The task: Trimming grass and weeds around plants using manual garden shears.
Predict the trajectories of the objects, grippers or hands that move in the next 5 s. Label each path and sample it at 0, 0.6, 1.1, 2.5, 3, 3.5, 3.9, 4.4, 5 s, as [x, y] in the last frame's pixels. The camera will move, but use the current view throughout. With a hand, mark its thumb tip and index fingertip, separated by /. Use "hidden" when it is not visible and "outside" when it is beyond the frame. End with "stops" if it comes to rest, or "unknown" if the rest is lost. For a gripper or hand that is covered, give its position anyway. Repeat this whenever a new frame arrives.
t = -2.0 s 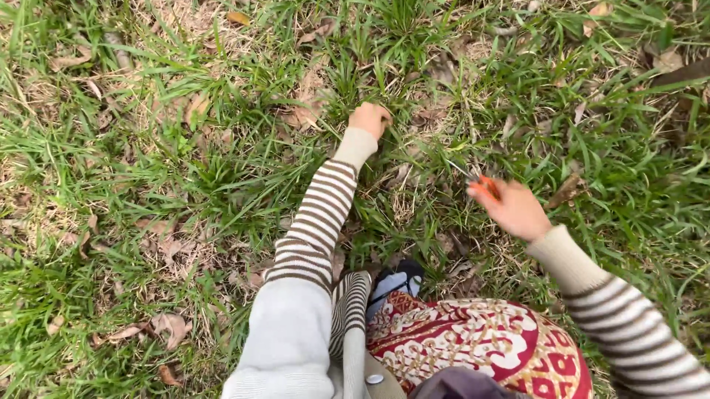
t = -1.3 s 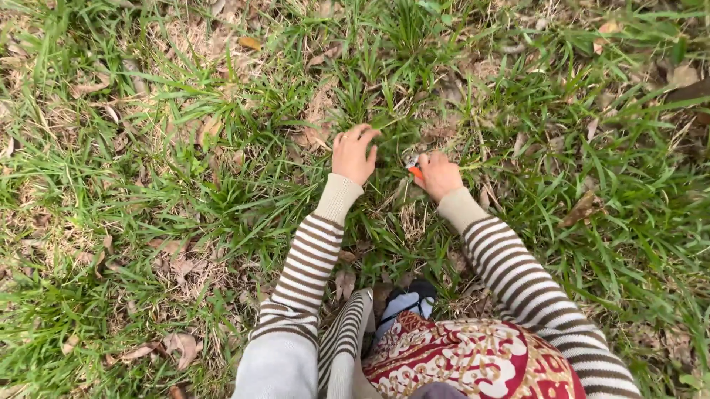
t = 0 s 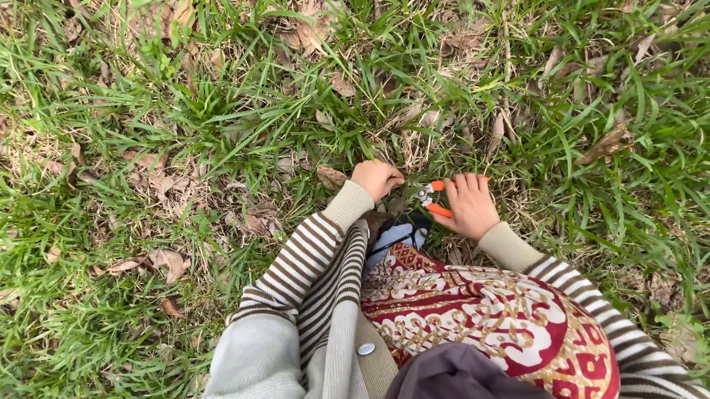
orange-handled garden shears: [435, 198] [458, 185] [466, 183] [416, 176] [441, 153] [394, 178] [384, 184] [408, 174] [443, 123]
small sprig of weeds: hidden hidden hidden hidden hidden [358, 176] [355, 178] [305, 176] hidden
left hand: [401, 180]/[400, 179] [397, 177]/[400, 178] [391, 175]/[394, 175] [349, 185]/[361, 164] [372, 183]/[378, 174] [355, 183]/[350, 179] [366, 188]/[354, 185] [311, 183]/[303, 174] [388, 147]/[394, 145]
right hand: [433, 214]/[448, 181] [457, 205]/[474, 169] [469, 201]/[479, 165] [420, 196]/[424, 158] [446, 173]/[458, 134] [400, 194]/[398, 160] [392, 200]/[396, 174] [413, 190]/[417, 153] [438, 146]/[464, 106]

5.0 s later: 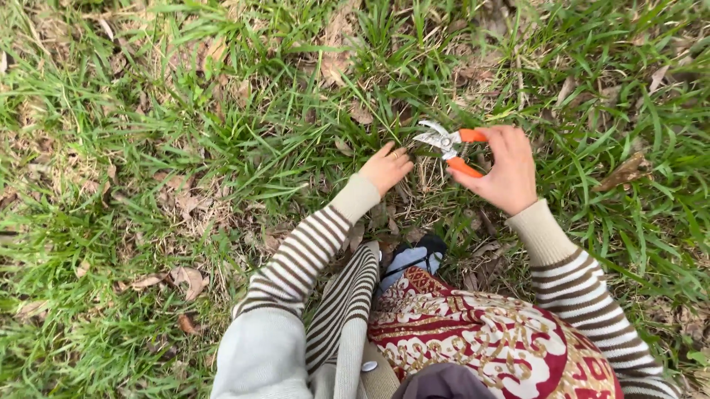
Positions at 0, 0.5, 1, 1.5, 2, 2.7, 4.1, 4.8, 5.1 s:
orange-handled garden shears: [456, 147] [422, 169] [407, 168] [449, 146] [409, 159] [394, 163] [388, 149] [428, 153] [452, 170]
bunch of long grass stalks: hidden hidden hidden hidden hidden [354, 149] [355, 130] [310, 162] [306, 154]
left hand: [402, 170]/[407, 168] [380, 153]/[385, 147] [390, 145]/[386, 141] [392, 182]/[401, 171] [353, 161]/[347, 160] [340, 153]/[339, 153] [344, 128]/[342, 134] [339, 233]/[327, 186] [390, 153]/[378, 150]
right hand: [451, 169]/[476, 132] [418, 185]/[441, 159] [402, 185]/[420, 169] [439, 161]/[464, 136] [409, 176]/[419, 140] [386, 173]/[409, 164] [385, 161]/[403, 135] [416, 164]/[433, 161] [457, 176]/[446, 185]

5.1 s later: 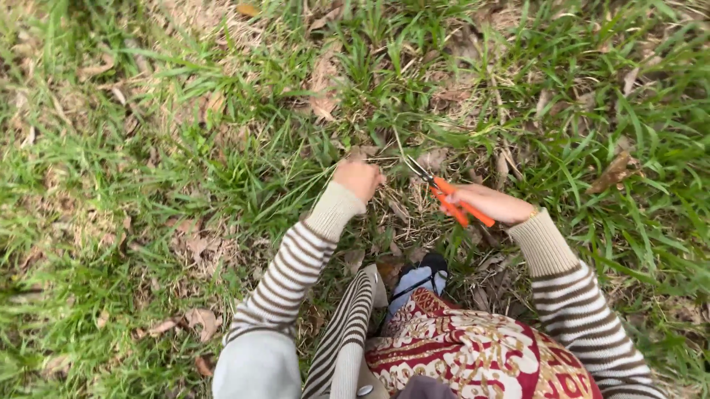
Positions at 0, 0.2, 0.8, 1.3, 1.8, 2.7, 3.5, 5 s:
orange-handled garden shears: [442, 191] [507, 193] [474, 176] [477, 203] [528, 250] [521, 236] [660, 178] [558, 209]
brown piece of bark: [611, 173] [611, 173] [611, 173] [611, 173] [611, 173] [611, 173] [662, 137] hidden
small tuft of grass blades: hidden hidden [454, 118] [431, 100] hidden hidden hidden hidden
left hand: [383, 180]/[372, 179] [436, 174]/[424, 151] [470, 136]/[458, 136] [457, 118]/[447, 116] [454, 143]/[451, 113] [519, 180]/[515, 176] [541, 184]/[533, 147] [522, 153]/[517, 150]
right hand: [446, 197]/[438, 206] [494, 210]/[509, 194] [492, 170]/[452, 179] [492, 197]/[455, 200] [522, 250]/[510, 256] [517, 249]/[528, 249] [657, 163]/[643, 207] [544, 228]/[582, 212]

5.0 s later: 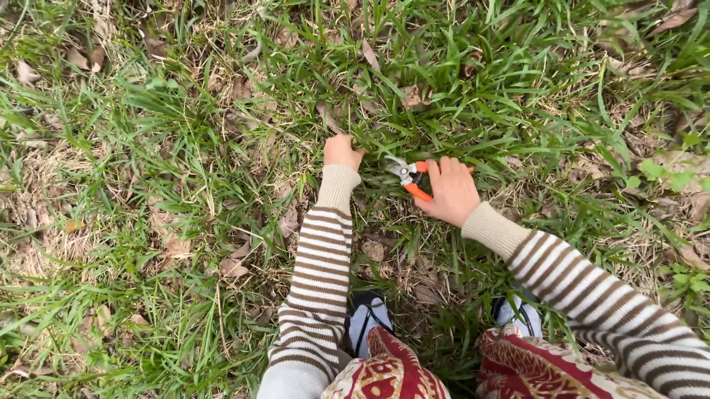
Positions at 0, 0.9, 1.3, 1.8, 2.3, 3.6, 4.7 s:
orange-handled garden shears: [414, 178] [539, 202] [474, 211] [473, 224] [469, 207] [443, 174] [491, 193]
left hand: [365, 151]/[361, 152] [420, 223]/[419, 185] [437, 188]/[431, 187] [427, 180]/[423, 182] [425, 185]/[413, 180] [429, 155]/[419, 146] [384, 157]/[370, 135]
right hand: [417, 201]/[431, 166] [535, 223]/[559, 190] [474, 232]/[493, 202] [479, 243]/[490, 229] [465, 218]/[470, 205] [439, 194]/[458, 163] [485, 218]/[511, 185]

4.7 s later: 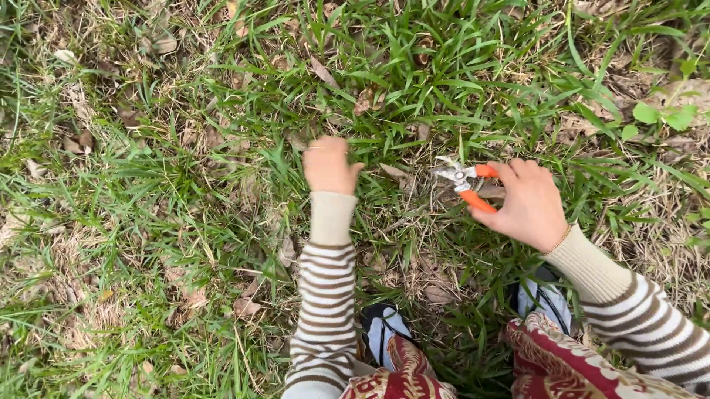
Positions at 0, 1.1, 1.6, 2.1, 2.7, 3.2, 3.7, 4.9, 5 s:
orange-handled garden shears: [470, 183] [436, 169] [403, 164] [403, 178] [397, 165] [479, 213] [566, 196] [554, 180] [554, 184]
left hand: [361, 168]/[341, 150] [379, 184]/[366, 136] [371, 152]/[365, 148] [364, 151]/[359, 145] [365, 132]/[356, 126] [379, 198]/[350, 180] [415, 199]/[414, 179] [565, 149]/[570, 140] [574, 143]/[571, 135]
right hand: [469, 211]/[490, 170] [440, 194]/[453, 153] [407, 188]/[419, 148] [411, 198]/[416, 165] [402, 177]/[407, 156] [476, 238]/[488, 204] [558, 226]/[586, 186] [538, 203]/[574, 189] [542, 200]/[569, 193]

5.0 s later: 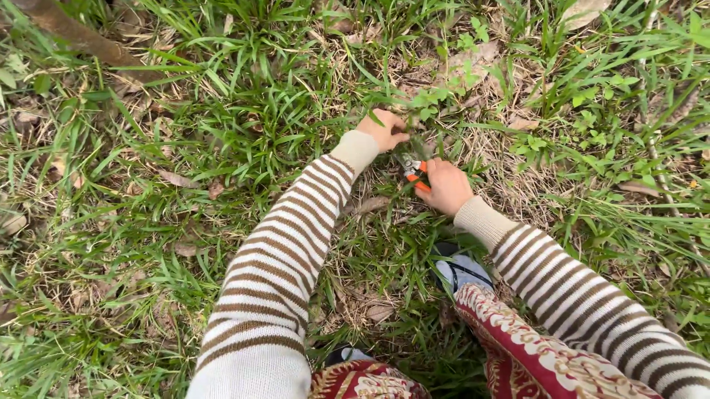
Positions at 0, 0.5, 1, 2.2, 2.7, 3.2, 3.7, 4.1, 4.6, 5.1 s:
orange-handled garden shears: [416, 173] [541, 179] [524, 211] [558, 192] [564, 187] [529, 168] [682, 265] [659, 296] [620, 299] [662, 230]
clump of long green grass: hidden hidden hidden outside outside outside outside [639, 236] [702, 109] [615, 165]
left hand: [406, 137]/[402, 132] [389, 138]/[413, 102] [420, 209]/[431, 202] [507, 157]/[513, 105] [533, 133]/[524, 119] [534, 135]/[526, 125] [549, 200]/[551, 177] [561, 250]/[589, 215] [597, 144]/[605, 113] [510, 171]/[533, 131]
right hand: [415, 189]/[430, 174] [523, 195]/[550, 172] [510, 230]/[536, 201] [544, 208]/[586, 194] [552, 196]/[584, 191] [520, 175]/[544, 172] [650, 262]/[694, 264] [632, 299]/[672, 302] [605, 303]/[619, 288] [693, 246]/[629, 218]

